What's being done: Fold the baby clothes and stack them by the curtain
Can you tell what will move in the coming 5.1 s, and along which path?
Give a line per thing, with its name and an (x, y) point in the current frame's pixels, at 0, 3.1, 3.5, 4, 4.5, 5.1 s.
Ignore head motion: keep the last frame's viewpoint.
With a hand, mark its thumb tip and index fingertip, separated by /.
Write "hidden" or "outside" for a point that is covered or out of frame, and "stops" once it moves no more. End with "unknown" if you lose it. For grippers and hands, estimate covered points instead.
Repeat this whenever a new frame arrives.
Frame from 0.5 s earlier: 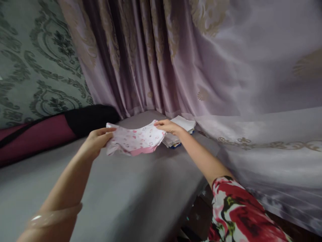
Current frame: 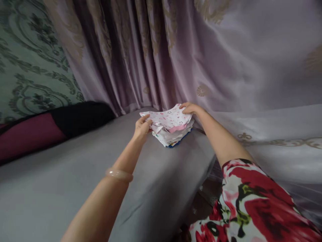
left hand: (153, 121)/(150, 115) (35, 205)/(46, 197) outside unknown

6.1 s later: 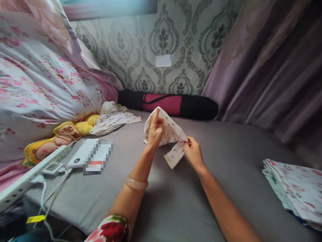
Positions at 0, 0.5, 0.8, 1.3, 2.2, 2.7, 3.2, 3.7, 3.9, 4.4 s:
white patterned long-sleeve baby shirt: (167, 131) (183, 144) (183, 148) (182, 149) (178, 147) (178, 147) (177, 146) (183, 150) (182, 141) (184, 138)
right hand: (184, 142)/(181, 140) (198, 139)/(196, 143) (202, 150)/(200, 154) (188, 143)/(186, 137) (187, 138)/(184, 138) (187, 139)/(184, 139) (191, 139)/(188, 138) (211, 133)/(209, 132) (207, 115)/(208, 115) (208, 120)/(208, 121)

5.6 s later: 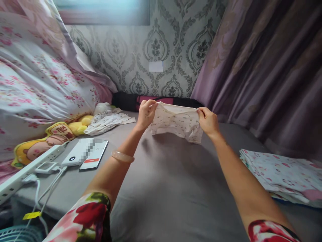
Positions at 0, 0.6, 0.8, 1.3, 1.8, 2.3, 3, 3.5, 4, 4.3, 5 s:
white patterned long-sleeve baby shirt: (175, 122) (166, 157) (165, 159) (166, 151) (166, 144) (168, 145) (168, 145) (165, 145) stops
left hand: (157, 104)/(157, 105) (153, 125)/(152, 127) (155, 132)/(154, 134) (157, 129)/(156, 130) (158, 126)/(157, 126) (167, 136)/(163, 130) (167, 136)/(163, 131) (190, 148)/(189, 144) (189, 149)/(189, 145) (186, 148)/(186, 146) (179, 142)/(180, 142)
right hand: (197, 108)/(195, 110) (188, 130)/(187, 134) (184, 136)/(184, 138) (181, 134)/(182, 135) (184, 130)/(184, 131) (173, 135)/(176, 130) (209, 153)/(208, 151) (210, 152)/(207, 152) (217, 146)/(215, 148) (213, 148)/(213, 148) (217, 144)/(217, 141)

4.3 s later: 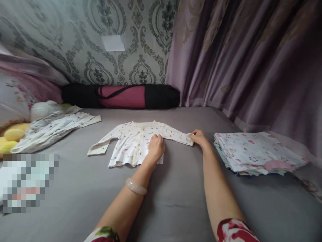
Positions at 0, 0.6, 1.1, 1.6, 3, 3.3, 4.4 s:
left hand: (162, 142)/(162, 140) (153, 137)/(155, 137) (162, 156)/(162, 154) (166, 155)/(163, 159) unknown
right hand: (190, 136)/(190, 135) (194, 131)/(193, 128) (192, 129)/(191, 127) (195, 132)/(193, 131) (146, 129)/(153, 123) (146, 129)/(153, 124) (119, 132)/(121, 126)

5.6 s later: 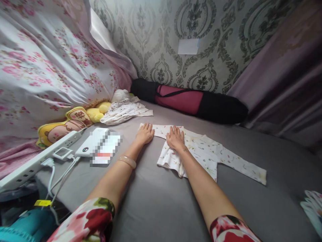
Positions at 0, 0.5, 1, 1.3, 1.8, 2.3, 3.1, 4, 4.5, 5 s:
left hand: (154, 130)/(152, 125) (150, 128)/(150, 125) (178, 152)/(181, 153) (175, 167)/(182, 163) (183, 168)/(182, 168) (166, 157)/(170, 156) (163, 160)/(160, 161) (165, 159)/(162, 160) (192, 169)/(190, 155) (186, 163)/(180, 150)

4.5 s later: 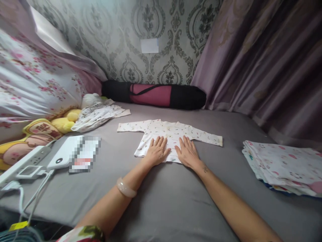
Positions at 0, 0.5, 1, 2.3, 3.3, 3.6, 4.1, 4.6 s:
left hand: (170, 150)/(167, 139) (165, 146)/(159, 137) (164, 144)/(161, 140) (142, 140)/(141, 141) (160, 163)/(160, 158) (163, 160)/(161, 159) (163, 157)/(162, 158) (167, 162)/(168, 165)
right hand: (176, 147)/(180, 138) (171, 132)/(176, 127) (173, 125)/(179, 121) (148, 138)/(150, 130) (165, 161)/(165, 158) (168, 146)/(172, 153) (169, 142)/(173, 148) (166, 148)/(171, 156)

